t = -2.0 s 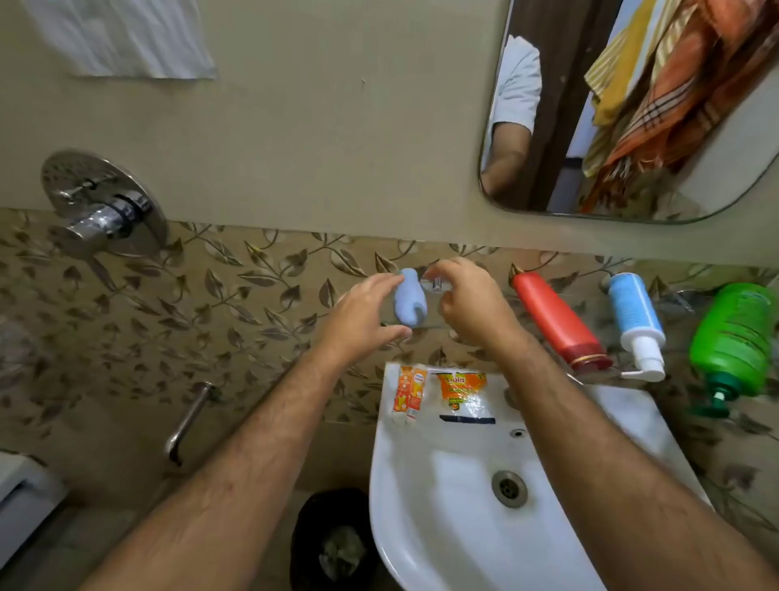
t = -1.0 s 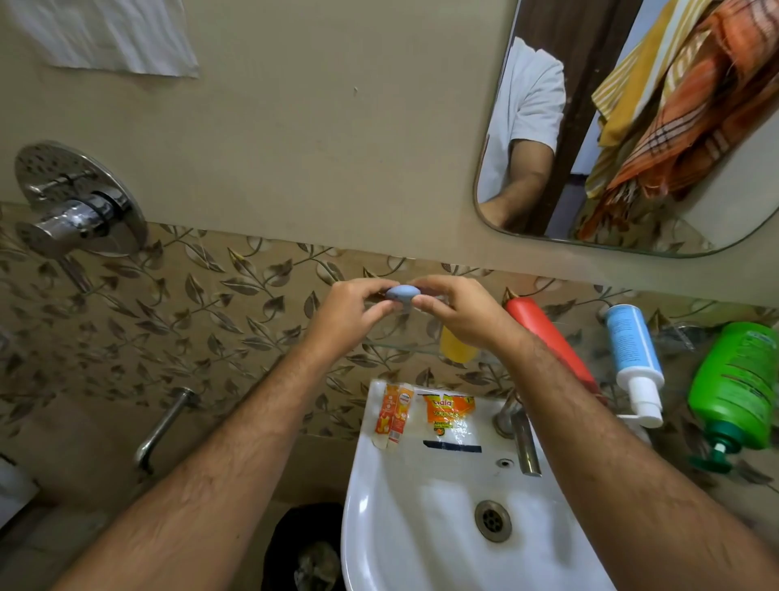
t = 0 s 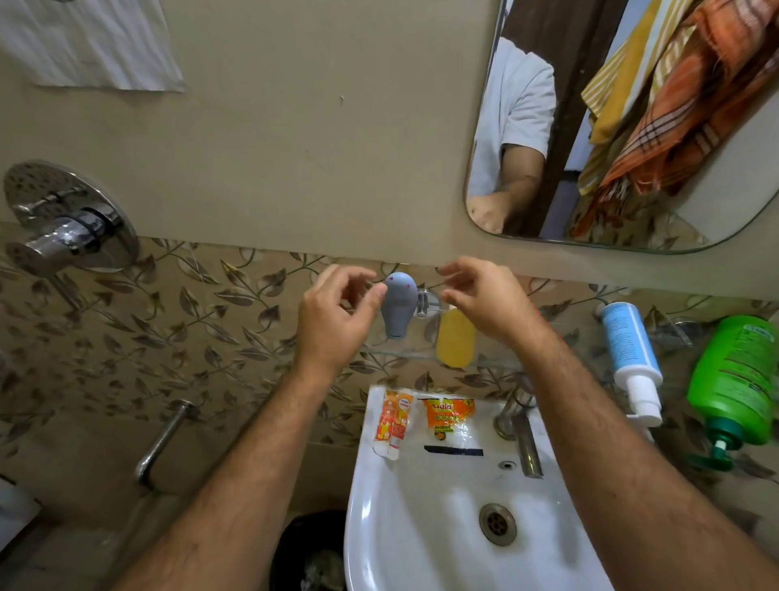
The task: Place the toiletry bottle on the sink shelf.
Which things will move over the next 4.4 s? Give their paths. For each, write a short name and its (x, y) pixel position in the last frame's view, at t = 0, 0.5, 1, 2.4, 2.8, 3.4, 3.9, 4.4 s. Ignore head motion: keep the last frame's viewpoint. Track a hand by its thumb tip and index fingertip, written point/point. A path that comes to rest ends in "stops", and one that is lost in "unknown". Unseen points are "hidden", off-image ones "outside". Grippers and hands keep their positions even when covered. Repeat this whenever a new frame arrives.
small yellow squeeze bottle: (455, 336) (456, 336) (468, 315) (475, 306) stops
red shampoo bottle: (542, 349) (542, 349) (542, 349) (542, 349) (542, 349) (599, 358) (621, 290) (581, 299)
left hand: (381, 287)/(375, 276) (443, 360)/(447, 314) (450, 322)/(450, 307) (474, 339)/(473, 311) (515, 399)/(537, 356) (551, 374)/(565, 328) (581, 301)/(577, 276) (575, 271)/(560, 261)
right hand: (442, 291)/(439, 272) (471, 359)/(452, 310) (474, 312)/(469, 298) (524, 288)/(515, 289) (572, 346)/(552, 336) (605, 352)/(563, 335) (591, 312)/(587, 284) (575, 289)/(575, 272)

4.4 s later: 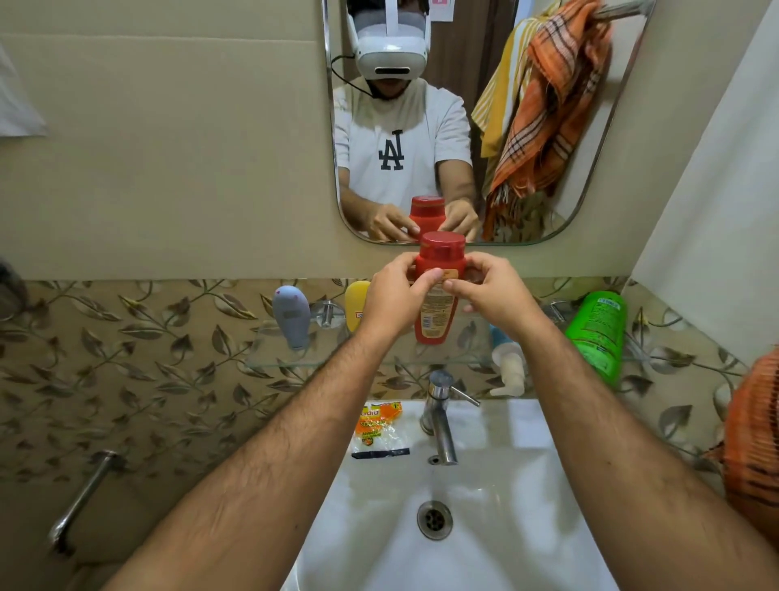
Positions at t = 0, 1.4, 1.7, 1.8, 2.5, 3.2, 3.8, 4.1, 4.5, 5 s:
light blue bottle with white pump: (506, 350) (506, 350) (512, 339) (511, 337) (517, 322) (523, 293) (517, 293) stops
left hand: (438, 267)/(430, 261) (438, 293)/(425, 266) (470, 356)/(484, 334) (473, 367)/(490, 333) (513, 334)/(507, 303) (524, 331)/(502, 288) (510, 321)/(491, 300) (511, 320)/(490, 301) (509, 327)/(487, 304) (528, 360)/(556, 331)
right hand: (443, 283)/(443, 269) (462, 298)/(467, 265) (532, 316)/(503, 300) (538, 334)/(502, 317) (513, 343)/(509, 301) (523, 275)/(526, 284) (532, 271)/(519, 276) (529, 269)/(518, 277) (543, 269)/(535, 267) (617, 348)/(579, 316)

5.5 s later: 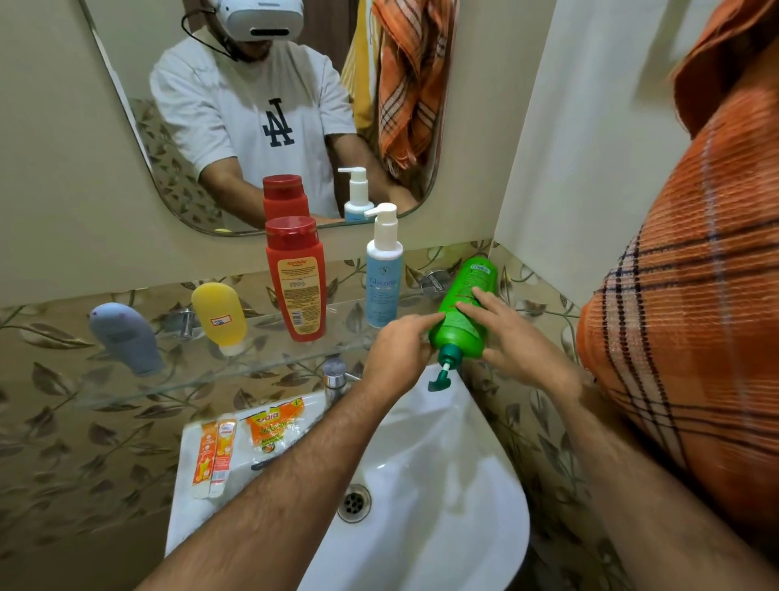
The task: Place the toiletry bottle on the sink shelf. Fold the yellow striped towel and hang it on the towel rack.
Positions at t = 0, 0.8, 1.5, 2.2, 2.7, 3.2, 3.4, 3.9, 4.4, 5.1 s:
green pump bottle: (463, 312) (483, 259) (481, 245) (476, 237) (476, 235) (453, 248) stops
left hand: (430, 342)/(441, 308) (455, 254)/(453, 221) (460, 287)/(448, 260) (451, 293)/(439, 262) (459, 297)/(439, 260) (455, 324)/(430, 277) (440, 357)/(417, 309) (387, 458)/(367, 411) (447, 451)/(422, 386) unknown
right hand: (474, 352)/(458, 299) (494, 248)/(490, 232) (482, 280)/(482, 250) (476, 274)/(478, 245) (478, 276)/(482, 250) (485, 283)/(493, 273) (459, 313)/(466, 304) (402, 443)/(427, 411) (451, 445)/(478, 406) unknown

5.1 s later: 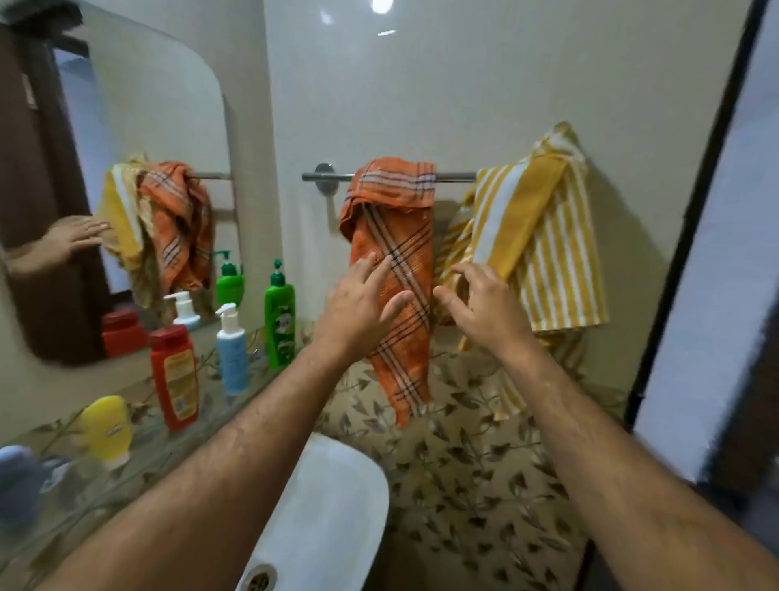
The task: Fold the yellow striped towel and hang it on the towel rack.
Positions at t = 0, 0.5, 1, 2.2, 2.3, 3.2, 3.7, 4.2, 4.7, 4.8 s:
yellow and white striped towel: (532, 250) (532, 250) (569, 261) (602, 278) (589, 278) (557, 397) (533, 450) (526, 451) (520, 427) (522, 431)
left hand: (407, 287)/(386, 251) (507, 215)/(483, 182) (571, 200)/(534, 173) (600, 99)/(583, 146) (570, 136)/(556, 162) (507, 206)/(514, 211) (463, 291)/(447, 271) (461, 237)/(467, 244) (476, 247)/(485, 266) (468, 251)/(485, 263)
right hand: (436, 288)/(451, 271) (550, 205)/(578, 170) (590, 165)/(589, 156) (532, 188)/(530, 190) (534, 198)/(537, 206) (511, 256)/(489, 255) (469, 245)/(463, 233) (456, 287)/(456, 259) (490, 274)/(467, 277) (483, 273)/(476, 285)

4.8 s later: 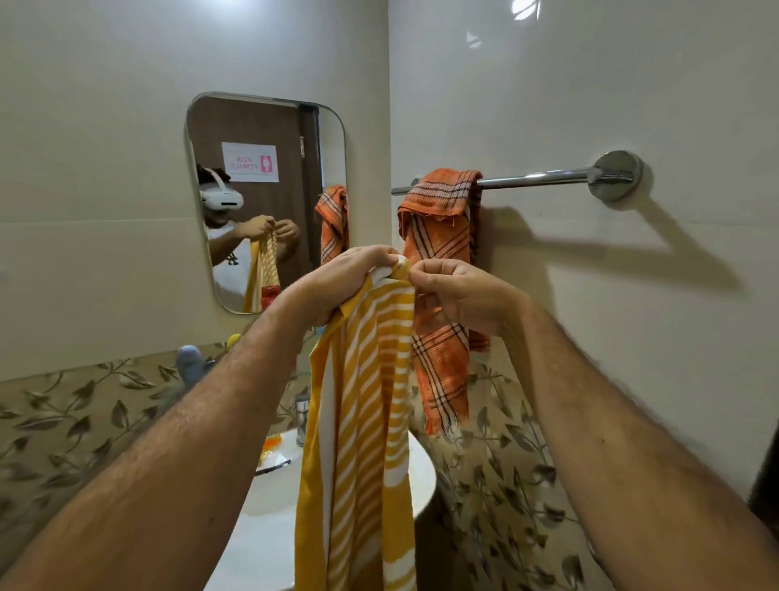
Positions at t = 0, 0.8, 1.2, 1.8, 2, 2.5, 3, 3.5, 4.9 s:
yellow and white striped towel: (362, 426) (374, 456) (364, 452) (376, 448) (371, 453) (308, 464) (335, 468) (382, 433) (342, 424)
left hand: (396, 255)/(408, 267) (373, 260)/(383, 275) (349, 274)/(361, 278) (330, 297)/(329, 314) (321, 284)/(327, 291) (269, 253)/(281, 266) (303, 298)/(304, 304) (300, 301)/(289, 306) (319, 268)/(329, 271)
right hand: (407, 277)/(403, 288) (388, 311)/(401, 309) (387, 290)/(391, 299) (350, 278)/(356, 290) (336, 293)/(340, 304) (370, 415)/(364, 408) (349, 305)/(342, 315) (375, 317)/(385, 313) (423, 331)/(415, 344)

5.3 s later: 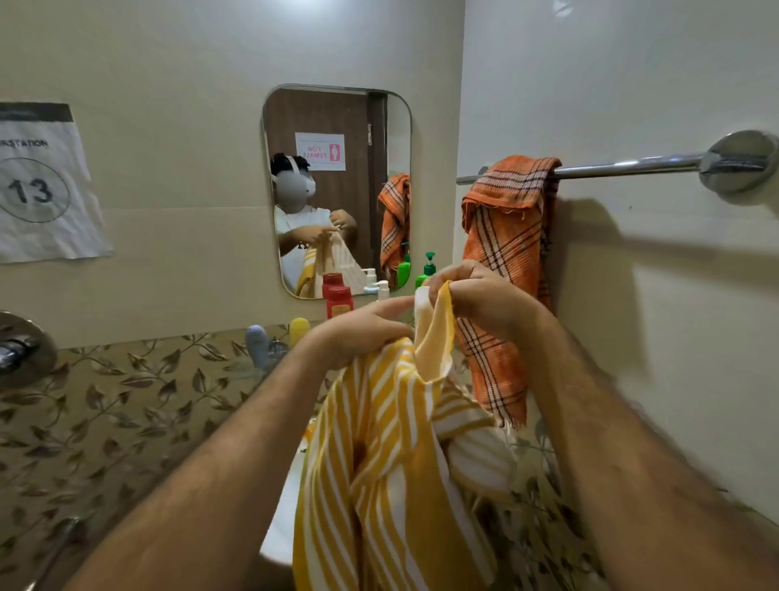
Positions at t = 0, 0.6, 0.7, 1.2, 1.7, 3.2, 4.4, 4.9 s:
yellow and white striped towel: (392, 457) (400, 452) (405, 448) (467, 442) (491, 433) (417, 424) (419, 480) (412, 541)
left hand: (417, 334)/(427, 312) (419, 306)/(416, 318) (426, 314)/(422, 323) (426, 297)/(443, 309) (417, 331)/(412, 330) (374, 232)/(374, 253) (403, 314)/(400, 297) (427, 401)/(406, 376)
right hand: (430, 300)/(430, 313) (432, 311)/(444, 317) (457, 305)/(457, 303) (436, 268)/(430, 268) (455, 280)/(464, 282) (467, 348)/(471, 358) (414, 391)/(408, 377) (431, 399)/(430, 404)

